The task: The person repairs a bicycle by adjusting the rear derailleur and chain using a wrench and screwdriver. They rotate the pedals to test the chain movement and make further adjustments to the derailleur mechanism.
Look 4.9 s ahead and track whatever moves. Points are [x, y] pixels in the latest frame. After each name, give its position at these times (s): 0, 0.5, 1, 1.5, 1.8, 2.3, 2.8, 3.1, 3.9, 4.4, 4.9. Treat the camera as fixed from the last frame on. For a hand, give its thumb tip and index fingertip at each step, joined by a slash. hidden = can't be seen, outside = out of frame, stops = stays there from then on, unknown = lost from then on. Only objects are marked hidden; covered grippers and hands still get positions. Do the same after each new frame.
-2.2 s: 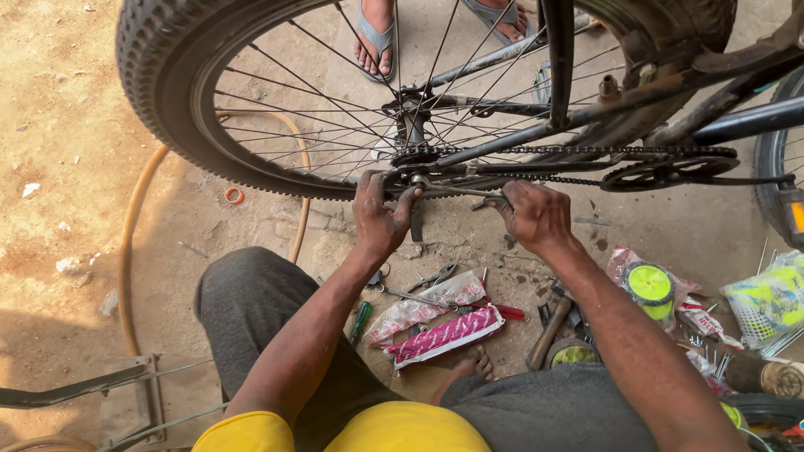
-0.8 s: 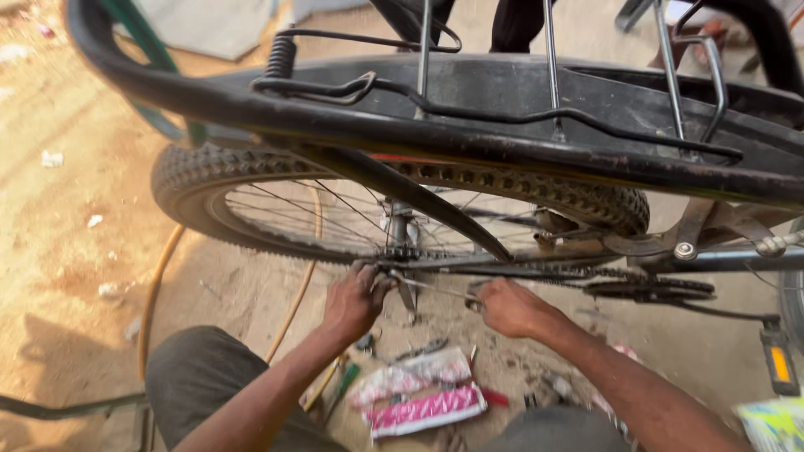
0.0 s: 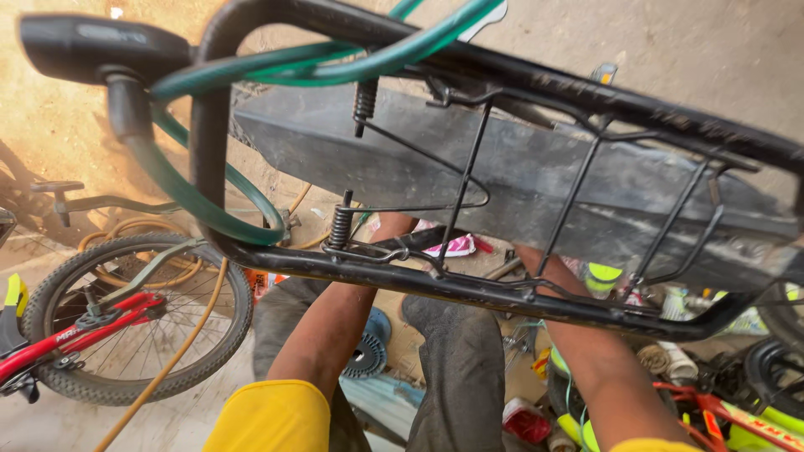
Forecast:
metal ring wrench: hidden hidden hidden hidden hidden hidden hidden hidden hidden [601, 284] [596, 112]
black bicycle with rear rack: [590, 207] [590, 207] [590, 207] [590, 207] [590, 207] [590, 207] [590, 207] [590, 207] [590, 207] outside outside
left hand: [418, 184]/[411, 177] [416, 182]/[409, 182] [414, 190]/[408, 192] [422, 198]/[417, 192] [421, 202]/[416, 198] [375, 192]/[368, 190] [384, 252]/[378, 242] [402, 263]/[398, 257] [432, 301]/[435, 273] [458, 262]/[462, 236] [456, 274]/[439, 237]
right hand: [501, 210]/[500, 205] [462, 217]/[463, 213] [471, 242]/[474, 241] [487, 226]/[492, 224] [495, 238]/[501, 237] [472, 234]/[482, 233] [467, 222]/[482, 211] [469, 222]/[486, 214] [460, 216]/[481, 216] [601, 312]/[588, 322] [614, 196]/[632, 210]

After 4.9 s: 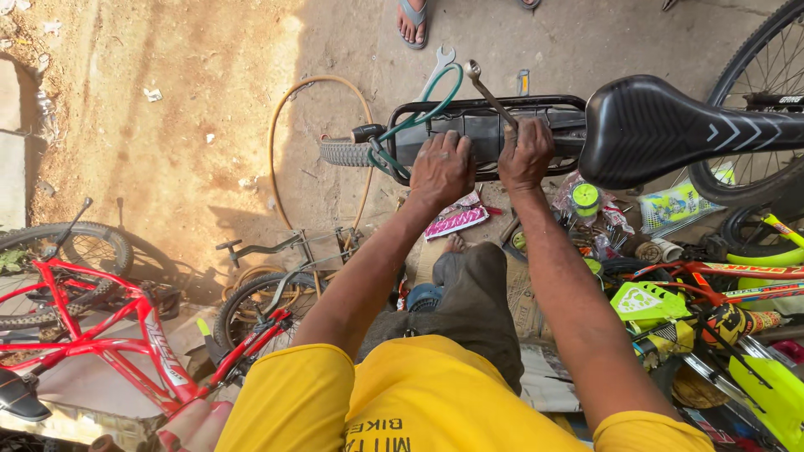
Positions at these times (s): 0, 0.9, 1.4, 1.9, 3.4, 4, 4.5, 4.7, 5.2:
metal ring wrench: [495, 103] [483, 98] [484, 101] [490, 93] [528, 154] [518, 161] [511, 166] [543, 165] [631, 216]
black bicycle with rear rack: [616, 136] [624, 107] [629, 112] [569, 106] [655, 127] [692, 112] [674, 119] [683, 109] [732, 127]
left hand: [472, 158]/[464, 149] [450, 153]/[456, 138] [437, 140]/[444, 131] [414, 145]/[428, 142] outside outside outside outside outside
right hand: [509, 123]/[517, 126] [503, 122]/[512, 116] [509, 119]/[517, 118] [485, 123]/[493, 127] [521, 162]/[527, 170] [512, 167]/[499, 172] [505, 163]/[489, 158] [537, 157]/[530, 156] [632, 208]/[611, 210]

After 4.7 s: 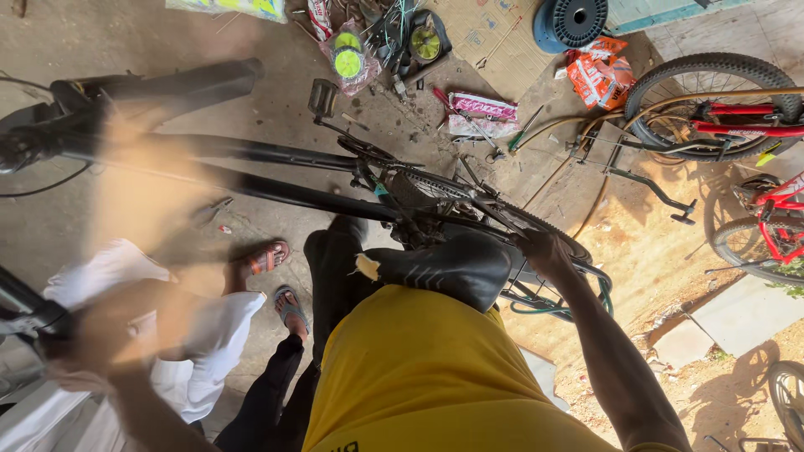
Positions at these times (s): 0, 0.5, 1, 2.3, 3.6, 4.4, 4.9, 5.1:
metal ring wrench: [501, 220] [457, 141] [476, 67] [460, 341] [441, 187] [468, 182] [475, 179] [476, 178]
black bicycle with rear rack: [352, 195] [305, 153] [281, 122] [351, 120] stops
left hand: [190, 293]/[183, 289] [159, 284]/[160, 278] [135, 280]/[135, 280] [401, 341]/[407, 322] [409, 157]/[406, 144] [342, 130]/[323, 116] [345, 143]/[347, 135] [355, 143]/[341, 122]
right hand: [512, 236]/[509, 234] [462, 157]/[474, 159] [483, 105]/[489, 115] [461, 358]/[468, 346] [452, 195]/[450, 190] [476, 190]/[481, 190] [484, 187]/[490, 187] [483, 185]/[491, 186]

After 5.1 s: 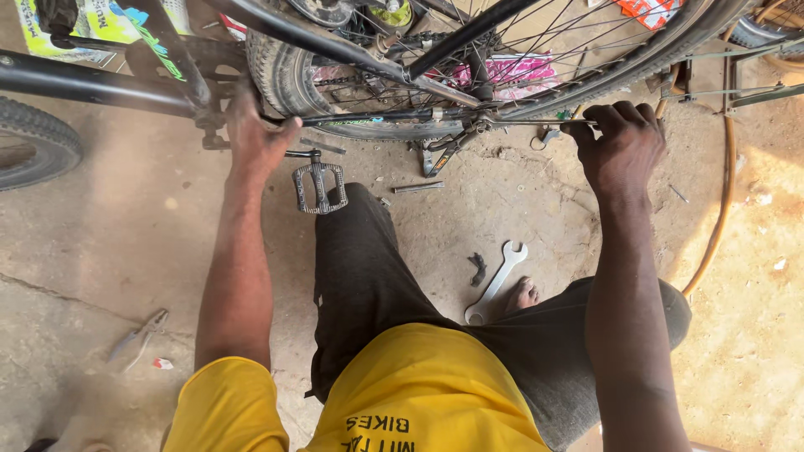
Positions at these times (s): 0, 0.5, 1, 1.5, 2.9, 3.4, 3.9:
metal ring wrench: [548, 122] [544, 119] [541, 121] [547, 123] [525, 148] [512, 184] [505, 163]
left hand: [293, 121]/[250, 82] [307, 108]/[259, 69] [283, 107]/[267, 71] [313, 105]/[257, 79] [303, 113]/[270, 108] [299, 102]/[263, 103] [298, 109]/[262, 96]
right hand: [570, 130]/[587, 123] [572, 134]/[584, 120] [570, 131]/[583, 124] [566, 131]/[583, 123] [515, 152]/[524, 144] [513, 161]/[521, 141] [489, 172]/[489, 156]

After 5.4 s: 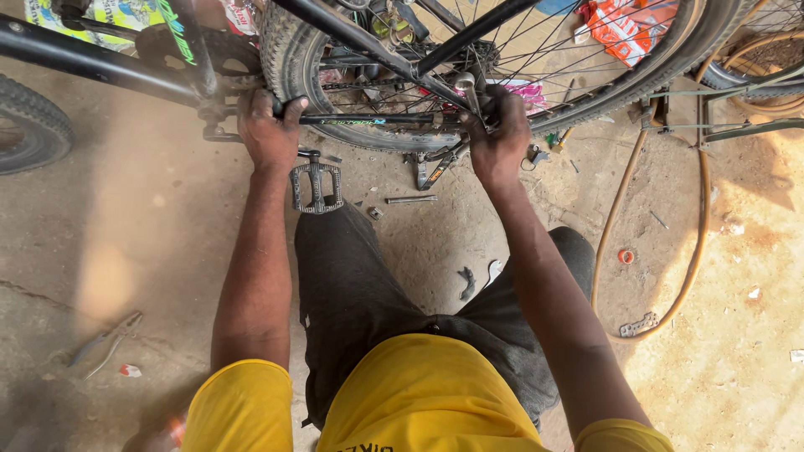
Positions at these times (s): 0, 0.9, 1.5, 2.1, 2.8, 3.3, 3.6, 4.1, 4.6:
metal ring wrench: [477, 113] [448, 184] [411, 196] [429, 187] [444, 219] [483, 219] [495, 192] [528, 134] [531, 145]
left hand: [303, 103]/[274, 97] [305, 98]/[274, 104] [301, 93]/[272, 94] [308, 99]/[279, 95] [287, 133]/[282, 116] [299, 107]/[282, 69] [304, 101]/[271, 74] [472, 150]/[455, 116] [482, 143]/[463, 108]
right hand: [468, 114]/[489, 103] [433, 203]/[438, 178] [412, 202]/[415, 187] [422, 190]/[424, 185] [439, 235]/[443, 224] [472, 220]/[467, 219] [487, 195]/[484, 189] [556, 115]/[545, 109] [563, 133]/[553, 124]

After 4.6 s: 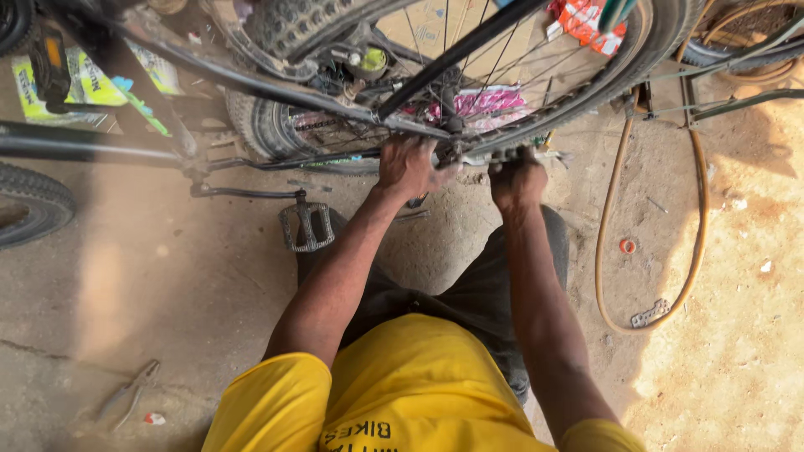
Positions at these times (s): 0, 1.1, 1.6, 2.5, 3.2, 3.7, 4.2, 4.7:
metal ring wrench: [509, 158] [514, 140] [510, 149] [447, 161] [466, 147] [456, 154] [527, 142] [516, 152]
right hand: [538, 143]/[527, 135] [531, 123]/[519, 126] [526, 134]/[514, 140] [458, 151]/[458, 149] [456, 141]/[461, 145] [471, 145]/[468, 145] [514, 141]/[502, 141] [529, 134]/[517, 134]

